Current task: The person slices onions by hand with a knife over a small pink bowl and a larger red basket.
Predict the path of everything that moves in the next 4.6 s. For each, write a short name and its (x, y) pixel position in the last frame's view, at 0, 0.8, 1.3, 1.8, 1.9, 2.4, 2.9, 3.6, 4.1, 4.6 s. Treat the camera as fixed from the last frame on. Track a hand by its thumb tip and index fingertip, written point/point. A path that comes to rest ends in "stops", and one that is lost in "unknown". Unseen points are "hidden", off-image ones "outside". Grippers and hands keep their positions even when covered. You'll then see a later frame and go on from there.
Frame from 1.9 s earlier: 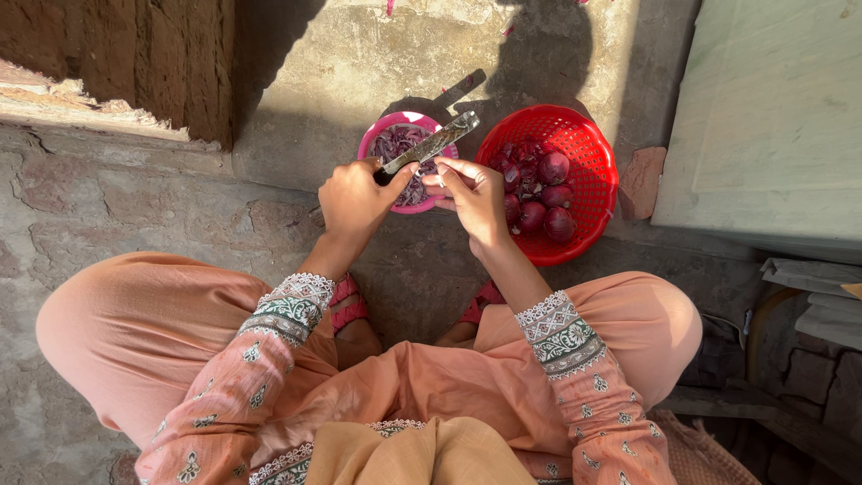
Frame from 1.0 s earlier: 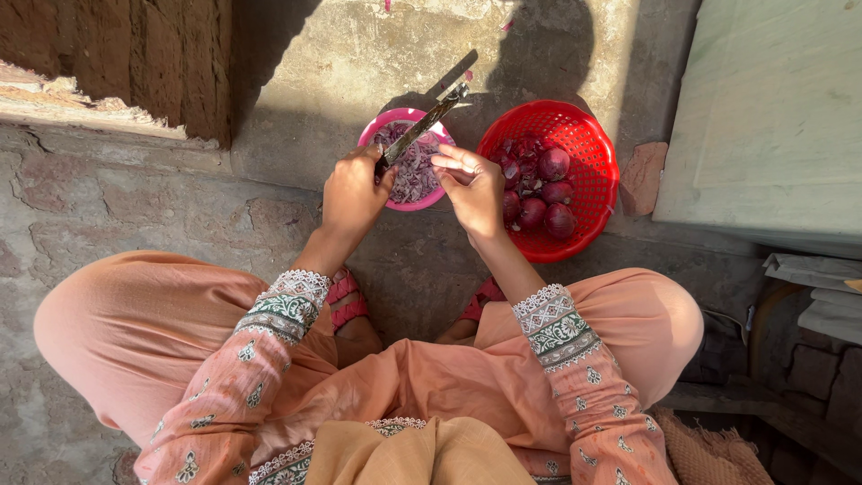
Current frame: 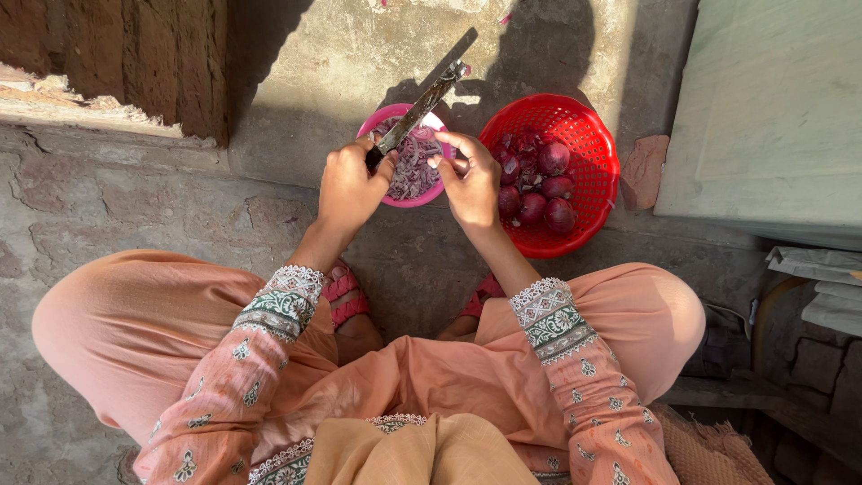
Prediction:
knife with black handle: (411, 119) (395, 96) (396, 96) (399, 100) (397, 99) (398, 103) (403, 103) (412, 109) (441, 122) (437, 121)
left hand: (390, 157)/(387, 157) (388, 140)/(378, 132) (383, 137)/(373, 133) (384, 143)/(378, 138) (383, 141)/(374, 135) (382, 144)/(377, 141) (383, 145)/(377, 141) (410, 151)/(402, 158) (432, 171)/(425, 160) (432, 176)/(422, 154)
right hand: (441, 155)/(441, 132) (428, 141)/(415, 124) (430, 166)/(424, 149) (433, 160)/(431, 145) (423, 181)/(428, 162) (440, 145)/(429, 134) (438, 164)/(437, 152) (435, 150)/(429, 138) (454, 152)/(437, 152) (445, 155)/(433, 147)

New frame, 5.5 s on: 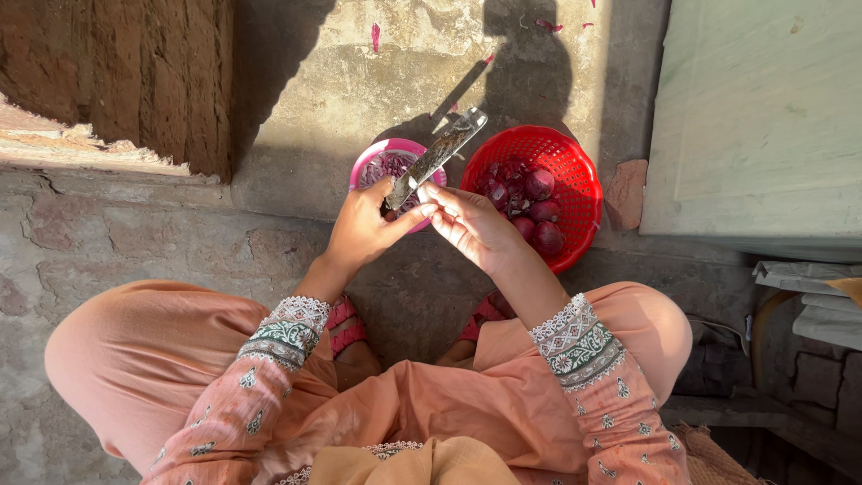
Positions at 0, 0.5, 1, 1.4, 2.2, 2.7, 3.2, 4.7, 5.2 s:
knife with black handle: (431, 160) (440, 178) (442, 183) (431, 169) (443, 183) (432, 172) (437, 180) (440, 185) (435, 178)
round white onion piece: (424, 194) (423, 201) (426, 201) (421, 201) (425, 205) (424, 202) (422, 212) (425, 208) (425, 205)
left hand: (429, 211)/(403, 202) (430, 212)/(414, 207) (429, 210)/(411, 218) (432, 216)/(407, 205) (428, 213)/(405, 215) (433, 218)/(401, 210) (431, 228)/(401, 212) (428, 211)/(407, 218) (427, 210)/(397, 218)
right hand: (438, 191)/(427, 192) (438, 196)/(428, 198) (443, 195)/(435, 196) (438, 199)/(423, 199) (442, 203)/(433, 202) (441, 200)/(428, 198) (439, 211)/(426, 208) (442, 205)/(433, 204) (442, 200)/(433, 202)

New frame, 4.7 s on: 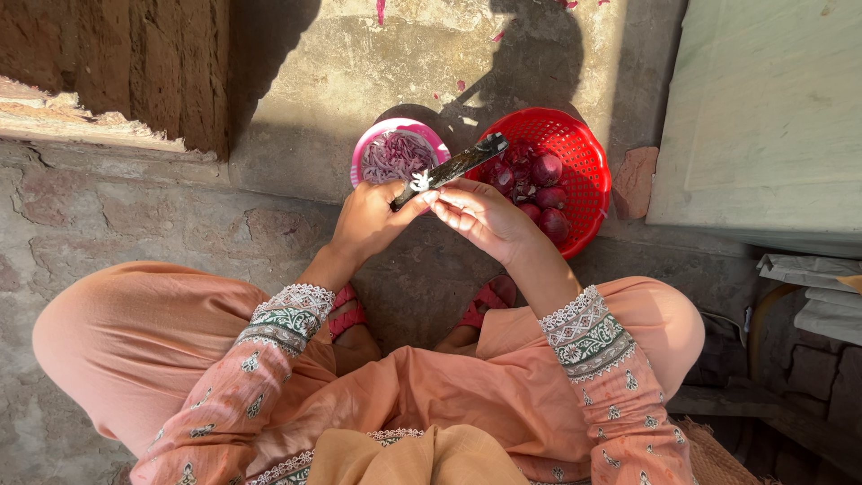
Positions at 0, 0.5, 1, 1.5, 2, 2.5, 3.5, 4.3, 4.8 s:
knife with black handle: (446, 171) (441, 163) (442, 158) (442, 153) (436, 153) (436, 158) (435, 153) stops
round white onion piece: (430, 194) (429, 191) (427, 186) (423, 180) (428, 184) (423, 183) (418, 179) stops
left hand: (433, 198)/(411, 205) (432, 196)/(400, 204) (425, 185)/(409, 208) (416, 176)/(403, 221) (428, 188)/(410, 208) (423, 182)/(421, 200) (414, 175)/(408, 218) (415, 177)/(414, 206) (417, 181)/(398, 215)
right hand: (447, 192)/(438, 191) (447, 186)/(437, 188) (445, 186)/(433, 186) (444, 181)/(435, 183) (443, 179)/(433, 181) (439, 185)/(432, 185) (436, 187)/(425, 181) (428, 188)/(421, 179) (429, 187)/(427, 167)

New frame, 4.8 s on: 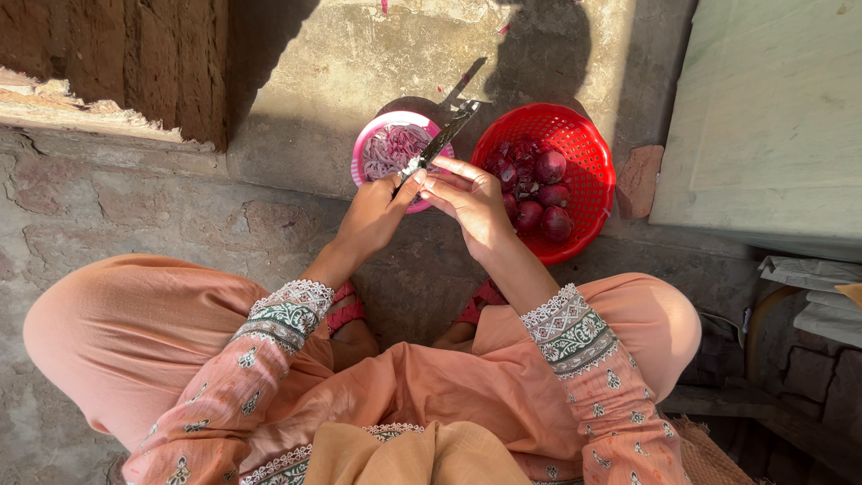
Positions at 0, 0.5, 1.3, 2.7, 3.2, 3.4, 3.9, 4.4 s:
left hand: (420, 175)/(400, 210) (415, 174)/(383, 184) (403, 150)/(382, 176) (435, 166)/(421, 194) (429, 169)/(415, 209) (425, 166)/(411, 209) (431, 167)/(418, 211) (427, 178)/(386, 186)
right hand: (432, 181)/(430, 162) (443, 172)/(435, 165) (441, 166)/(439, 147) (458, 174)/(447, 172) (452, 181)/(445, 178) (450, 179)/(443, 178) (446, 178)/(439, 176) (441, 175)/(439, 172)

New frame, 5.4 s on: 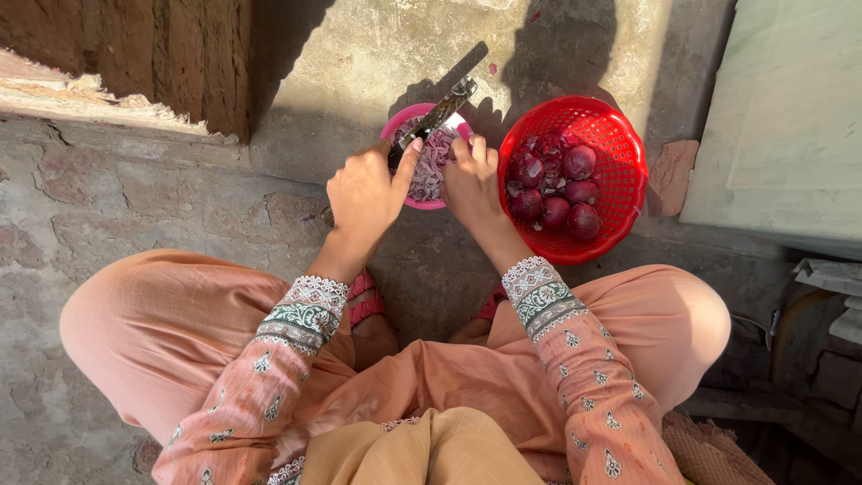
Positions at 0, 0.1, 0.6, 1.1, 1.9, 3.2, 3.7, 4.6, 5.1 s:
knife with black handle: (427, 125) (426, 124) (441, 134) (462, 144) (466, 141) (460, 145) (459, 142) (444, 133) (429, 131)
left hand: (419, 145)/(390, 167) (417, 145)/(390, 165) (438, 163)/(424, 183) (447, 163)/(422, 202) (447, 164)/(429, 203) (447, 165)/(433, 203) (447, 164)/(435, 203) (412, 138)/(405, 172) (418, 150)/(395, 172)
right hand: (450, 183)/(453, 181) (449, 184)/(450, 178) (441, 174)/(440, 160) (456, 184)/(452, 170) (455, 180)/(450, 170) (457, 182)/(454, 170) stops

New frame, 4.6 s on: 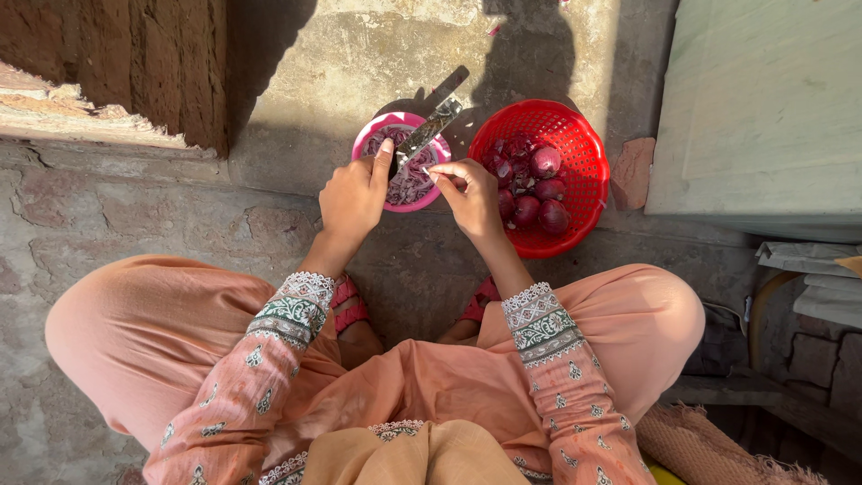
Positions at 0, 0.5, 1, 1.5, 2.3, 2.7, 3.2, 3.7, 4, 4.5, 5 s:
knife with black handle: (420, 139) (405, 138) (404, 138) (392, 131) (425, 144) (428, 145) (431, 146) (432, 148) (421, 137) (410, 131) (419, 126)
left hand: (389, 144)/(385, 178) (396, 156)/(375, 179) (405, 163)/(375, 180) (394, 154)/(369, 177) (419, 167)/(418, 206) (423, 170)/(414, 212) (421, 170)/(420, 207) (424, 172)/(412, 204) (421, 169)/(390, 185) (401, 163)/(376, 170) (384, 174)/(382, 149)
right hand: (432, 176)/(432, 168) (432, 180)/(435, 170) (426, 187)/(424, 173) (435, 170)/(434, 164) (440, 175)/(433, 168) (437, 178)/(431, 170) (437, 179)/(432, 169) (439, 176)/(438, 162) (448, 169)/(446, 160) (429, 177)/(435, 154) (425, 164)/(420, 149)

